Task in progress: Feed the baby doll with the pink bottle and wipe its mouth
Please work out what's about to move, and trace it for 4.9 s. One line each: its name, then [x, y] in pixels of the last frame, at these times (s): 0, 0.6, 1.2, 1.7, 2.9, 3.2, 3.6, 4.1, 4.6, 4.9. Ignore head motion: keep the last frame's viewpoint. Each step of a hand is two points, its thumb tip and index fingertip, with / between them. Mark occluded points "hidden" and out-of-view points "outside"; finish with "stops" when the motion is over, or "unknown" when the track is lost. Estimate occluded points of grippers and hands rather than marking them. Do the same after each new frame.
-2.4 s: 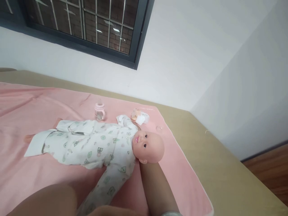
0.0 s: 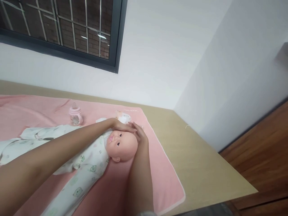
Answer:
baby doll in white pajamas: [80, 154] [83, 155] [76, 149] stops
folded white wipe: [123, 119] [123, 119] [123, 119] [119, 121] [116, 141] [116, 141] [116, 139] [119, 137] [121, 140] [122, 140]
right hand: [133, 123]/[128, 124] [133, 123]/[128, 125] [127, 123]/[125, 125] [130, 121]/[124, 122] [129, 127]/[123, 127] stops

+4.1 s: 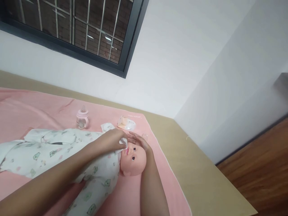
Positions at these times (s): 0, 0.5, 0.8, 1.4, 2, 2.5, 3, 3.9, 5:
folded white wipe: [123, 145] [125, 147] [125, 148] [124, 146] [121, 150] [121, 146] [122, 146] [125, 149] [119, 135]
left hand: [123, 146]/[125, 149] [125, 148]/[130, 152] [125, 148]/[130, 152] [125, 144]/[128, 148] [120, 151]/[122, 154] [120, 147]/[123, 150] [121, 145]/[124, 149] [127, 148]/[129, 151] [121, 134]/[123, 122]
right hand: [135, 135]/[130, 133] [134, 136]/[130, 133] [134, 136]/[130, 133] [134, 136]/[130, 133] [134, 136]/[130, 133] [134, 136]/[130, 133] [134, 135]/[130, 133] [134, 136]/[130, 133] [129, 132]/[123, 133]

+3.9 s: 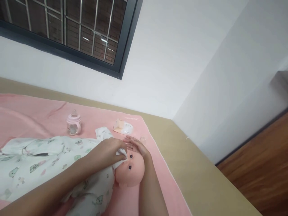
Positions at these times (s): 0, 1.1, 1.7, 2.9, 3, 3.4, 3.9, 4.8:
pink baby bottle: [74, 124] [74, 124] [74, 124] hidden hidden [72, 125] [77, 116] [113, 135]
clear bottle cap: [143, 140] hidden hidden [144, 140] [143, 140] [144, 140] [148, 127] [124, 127]
folded white wipe: [121, 157] [114, 141] [129, 134] [126, 132] [126, 132] [126, 132] [126, 132] hidden
left hand: [122, 156]/[124, 159] [116, 141]/[118, 126] [80, 110]/[79, 104] unknown
right hand: [131, 140]/[126, 137] [124, 138]/[118, 139] [132, 134]/[133, 133] [143, 140]/[148, 135] [142, 141]/[147, 135] [143, 140]/[147, 135] [144, 128]/[152, 122] [108, 139]/[128, 115]

